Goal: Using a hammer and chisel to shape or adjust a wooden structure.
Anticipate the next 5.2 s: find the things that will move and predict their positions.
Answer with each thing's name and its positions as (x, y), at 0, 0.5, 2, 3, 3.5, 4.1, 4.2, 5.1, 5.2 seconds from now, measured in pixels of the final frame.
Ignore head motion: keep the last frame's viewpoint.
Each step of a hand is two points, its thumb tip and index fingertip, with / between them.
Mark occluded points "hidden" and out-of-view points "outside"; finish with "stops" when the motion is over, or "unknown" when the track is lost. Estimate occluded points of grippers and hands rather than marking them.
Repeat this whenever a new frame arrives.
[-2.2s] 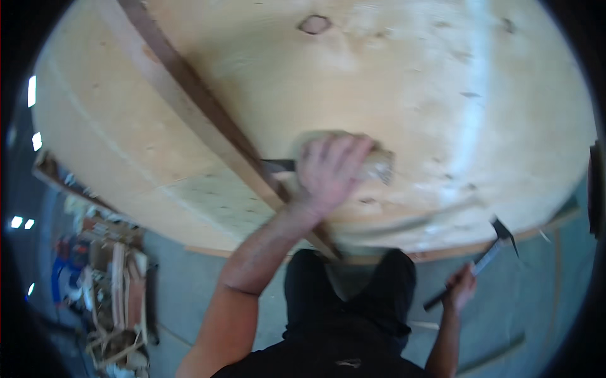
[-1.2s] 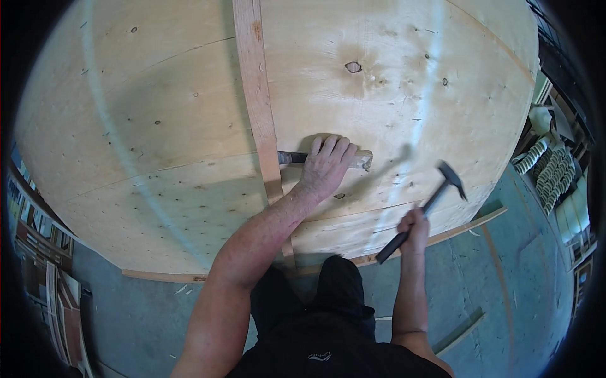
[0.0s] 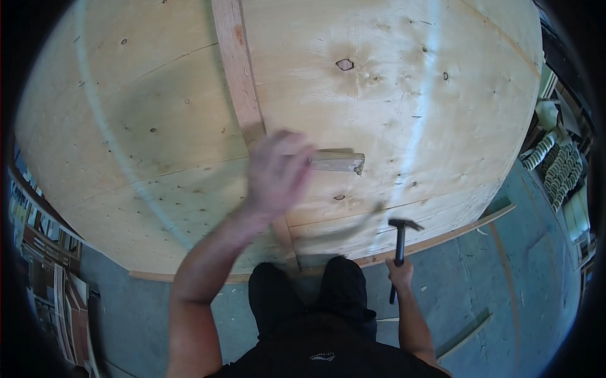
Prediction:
wooden-handled chisel: (324, 161) (324, 161) (266, 269) (312, 190) (325, 262) (224, 268) (201, 246) (225, 228) (232, 223)
claw hammer: (399, 255) (454, 289) stops
left hand: (305, 164)/(303, 141) (174, 87)/(159, 74) (156, 92)/(151, 81) (156, 95)/(151, 82) (339, 255)/(344, 226) (267, 258)/(257, 251) (244, 230)/(231, 224) (259, 202)/(244, 201) (265, 200)/(256, 203)
right hand: (387, 260)/(393, 264) (407, 189)/(398, 184) (257, 278)/(270, 262) (335, 197)/(331, 184) (344, 273)/(343, 261) (434, 295)/(445, 291) (430, 301)/(440, 296) (391, 303)/(395, 297) (373, 305)/(374, 296)

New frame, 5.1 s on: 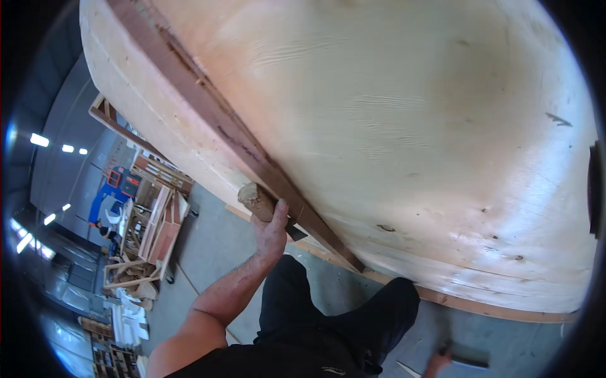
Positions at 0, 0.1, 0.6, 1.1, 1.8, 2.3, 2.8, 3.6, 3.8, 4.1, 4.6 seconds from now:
wooden-handled chisel: (269, 210) (274, 207) (262, 245) (364, 259) (364, 224) (363, 227) (364, 232) (392, 216) (383, 226) (381, 239) (355, 267)
claw hammer: (462, 360) (462, 360) (400, 374) outside outside (299, 359) (411, 377) (405, 368) (404, 366) stops
left hand: (280, 200)/(275, 193) (290, 200)/(288, 198) (284, 261)/(276, 241) (386, 279)/(388, 267) (388, 237)/(400, 224) (387, 238)/(399, 223) (387, 240)/(400, 229) (209, 146)/(188, 133) (225, 132)/(204, 120) (230, 121)/(210, 109) (226, 131)/(211, 117)
right hand: (441, 352)/(450, 348) (422, 344)/(431, 335) (425, 349)/(434, 344) (428, 368)/(436, 367) (444, 370)/(439, 367) (417, 296)/(416, 307) (434, 352)/(441, 354) (429, 218)/(424, 215) (397, 223)/(416, 228) (375, 254)/(403, 250) (345, 286)/(363, 285)

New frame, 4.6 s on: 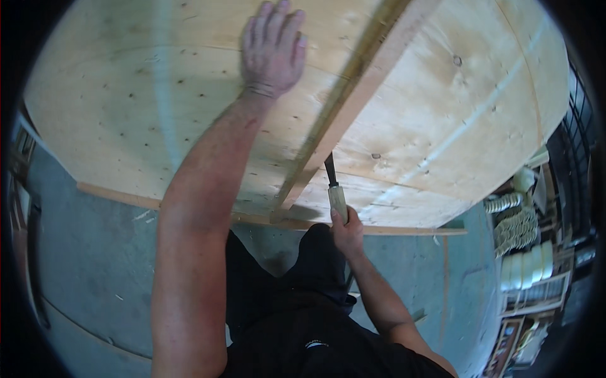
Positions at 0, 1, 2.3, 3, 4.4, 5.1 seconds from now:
wooden-handled chisel: (336, 194) (335, 177) (344, 172) (345, 174) (336, 175) (348, 211)
claw hammer: (349, 281) (349, 281) hidden (342, 284) (359, 221) (360, 220)
left hand: (305, 37)/(304, 13) (300, 34)/outside (349, 198)/(375, 173) (352, 184)/(366, 169) (356, 179)/(359, 173) (360, 222)/(364, 214)
right hand: (337, 211)/(343, 207) (345, 184)/(347, 175) (347, 179)/(358, 169) (339, 288)/(344, 291) (359, 218)/(351, 229) (359, 216)/(351, 228)

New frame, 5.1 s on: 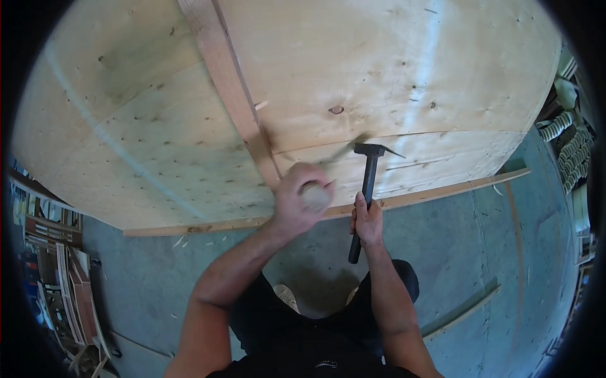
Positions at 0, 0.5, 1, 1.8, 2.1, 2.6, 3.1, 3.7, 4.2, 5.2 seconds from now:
wooden-handled chisel: (311, 195) (321, 175) (313, 178) (315, 176) (314, 176) (303, 216) (323, 199) (315, 189) (319, 188) (319, 229)
claw hammer: (365, 197) (376, 201) (398, 205) (393, 215) (367, 211) (366, 208) (371, 209) (389, 222) (389, 227) (365, 213)
left hand: (335, 204)/(331, 193) (346, 185)/(353, 174) (337, 182)/(342, 173) (339, 174)/(338, 169) (336, 184)/(337, 178) (318, 228)/(322, 224) (342, 205)/(345, 201) (335, 189)/(338, 183) (336, 189)/(340, 181) (334, 238)/(337, 234)
right hand: (359, 192)/(355, 209) (376, 193)/(368, 209) (401, 197)/(389, 210) (388, 208)/(378, 222) (368, 200)/(360, 218) (367, 197)/(359, 214) (370, 198)/(364, 216) (398, 208)/(384, 219) (386, 213)/(375, 226) (369, 199)/(359, 214)

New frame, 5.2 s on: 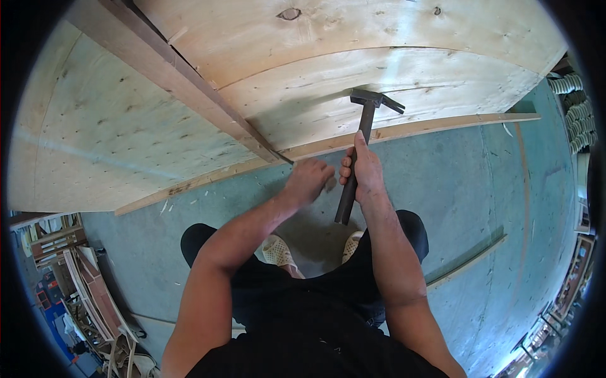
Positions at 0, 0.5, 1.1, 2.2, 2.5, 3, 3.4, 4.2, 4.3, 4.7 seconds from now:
wooden-handled chisel: (305, 171) (302, 136) (298, 138) (303, 155) (302, 147) (305, 145) (305, 143) (305, 149) (301, 150) (306, 147)
claw hammer: (358, 151) (364, 152) (355, 176) (339, 158) (346, 163) (384, 176) (361, 173) (391, 192) (394, 172) (394, 172)
left hand: (324, 180)/(327, 176) (322, 139)/(327, 130) (320, 136)/(324, 125) (324, 164)/(324, 158) (321, 150)/(322, 141) (324, 146)/(325, 135) (322, 142)/(324, 134) (322, 153)/(327, 141) (321, 155)/(324, 141) (190, 133)/(164, 130)
right hand: (362, 133)/(351, 153) (364, 135)/(354, 155) (352, 158)/(349, 179) (329, 148)/(328, 170) (337, 151)/(336, 171) (388, 160)/(375, 170) (360, 157)/(354, 173) (378, 186)/(388, 195) (369, 172)/(383, 174) (317, 149)/(332, 138)

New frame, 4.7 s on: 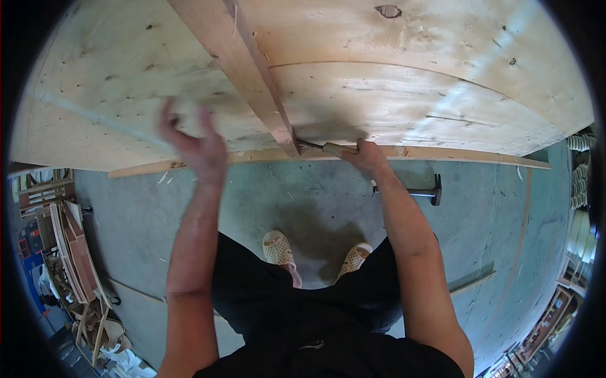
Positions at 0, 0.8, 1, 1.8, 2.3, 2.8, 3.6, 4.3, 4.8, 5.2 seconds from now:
wooden-handled chisel: (331, 148) (304, 177) (320, 173) (198, 180) (138, 264) (89, 160) (71, 53) (98, 3) (78, 30) hidden
claw hammer: (413, 192) (413, 192) (413, 192) (413, 192) (413, 192) (415, 210) hidden hidden hidden hidden
left hand: (218, 110)/(187, 99) (223, 77)/(147, 78) (220, 76)/(146, 82) (225, 190)/(201, 162) (125, 252)/(120, 249) (59, 170)/(59, 160) unknown
right hand: (343, 153)/(359, 145) (299, 177)/(311, 192) (319, 176)/(323, 191) (388, 150)/(395, 161) (395, 179)/(389, 193) (399, 213)/(398, 212) unknown

